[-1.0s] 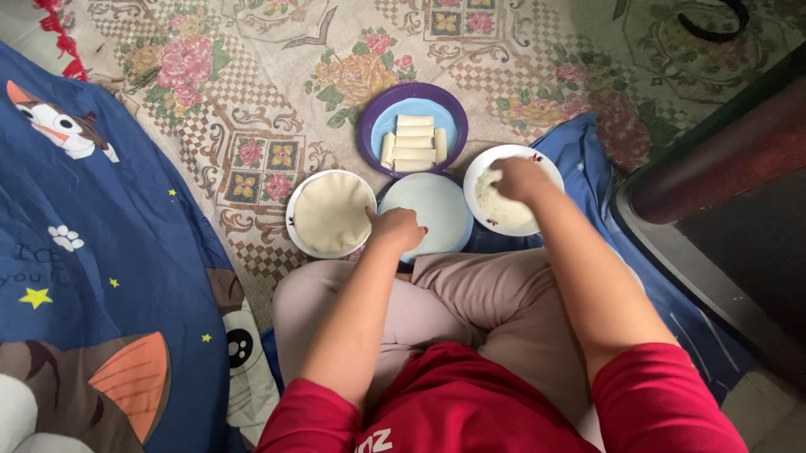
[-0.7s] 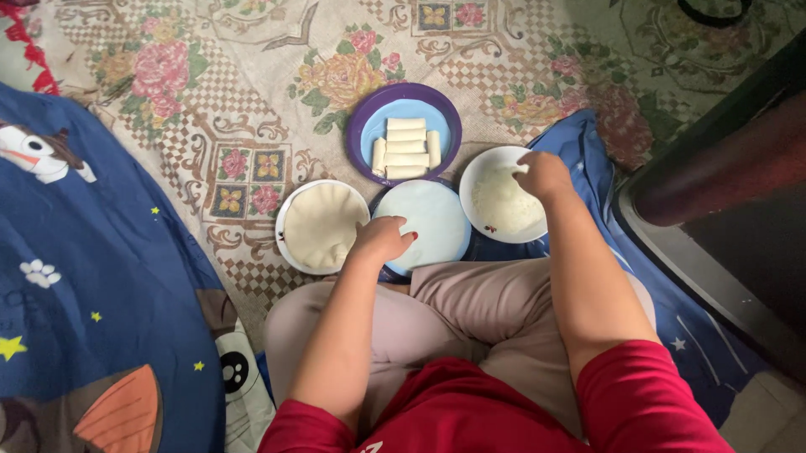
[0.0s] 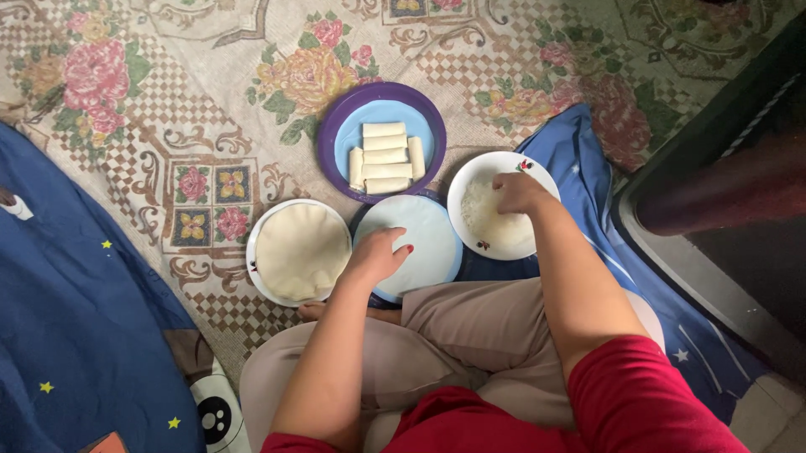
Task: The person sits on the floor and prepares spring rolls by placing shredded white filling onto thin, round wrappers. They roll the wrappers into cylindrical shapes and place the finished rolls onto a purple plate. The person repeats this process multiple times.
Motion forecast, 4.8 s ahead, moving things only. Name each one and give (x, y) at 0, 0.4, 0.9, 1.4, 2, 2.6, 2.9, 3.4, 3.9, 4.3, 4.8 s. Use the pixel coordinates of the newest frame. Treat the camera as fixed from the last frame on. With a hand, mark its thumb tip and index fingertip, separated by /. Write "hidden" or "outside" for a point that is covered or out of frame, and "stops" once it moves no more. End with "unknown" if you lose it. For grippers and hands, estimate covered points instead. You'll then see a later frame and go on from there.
pinch of shredded white filling: hidden hidden hidden hidden hidden hidden hidden hidden (528, 198) (496, 210) (505, 206)
left hand: (406, 246)/(402, 230) (407, 249)/(404, 232) (406, 251)/(403, 233) (407, 251)/(405, 234) (408, 247)/(409, 233) (458, 256)/(458, 231) (478, 236)/(476, 224) (490, 218)/(493, 207) (522, 199)/(529, 189) (495, 219)/(497, 203) (509, 204)/(512, 199)
right hand: (502, 210)/(492, 189) (518, 189)/(513, 165) (517, 183)/(511, 180) (506, 205)/(492, 183) (507, 206)/(506, 179) (513, 206)/(501, 179) (513, 205)/(501, 183) (524, 184)/(517, 166) (532, 178)/(524, 164) stops

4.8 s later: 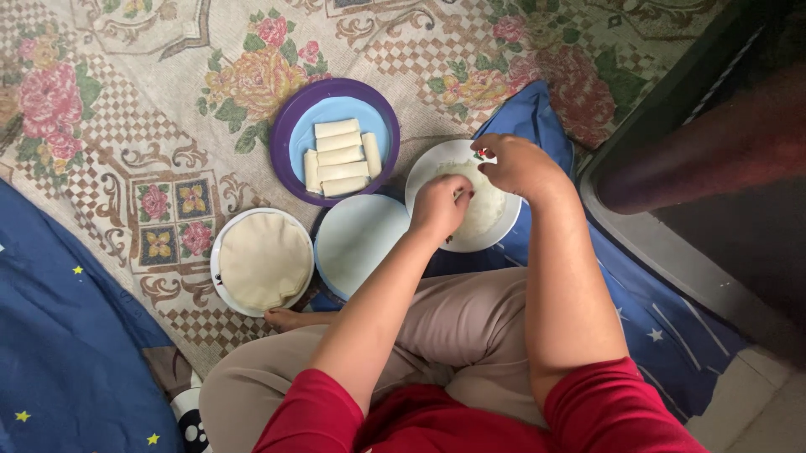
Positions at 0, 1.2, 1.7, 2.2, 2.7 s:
pinch of shredded white filling: (463, 195) (377, 257) (378, 270) stops
left hand: (468, 193)/(470, 187) (369, 262)/(369, 258) (361, 281)/(366, 277) (378, 328)/(382, 321) (364, 309)/(374, 306)
right hand: (483, 167)/(476, 150) (382, 263)/(382, 253) (392, 262)/(386, 260) (394, 270)/(391, 271) (402, 268)/(391, 269)

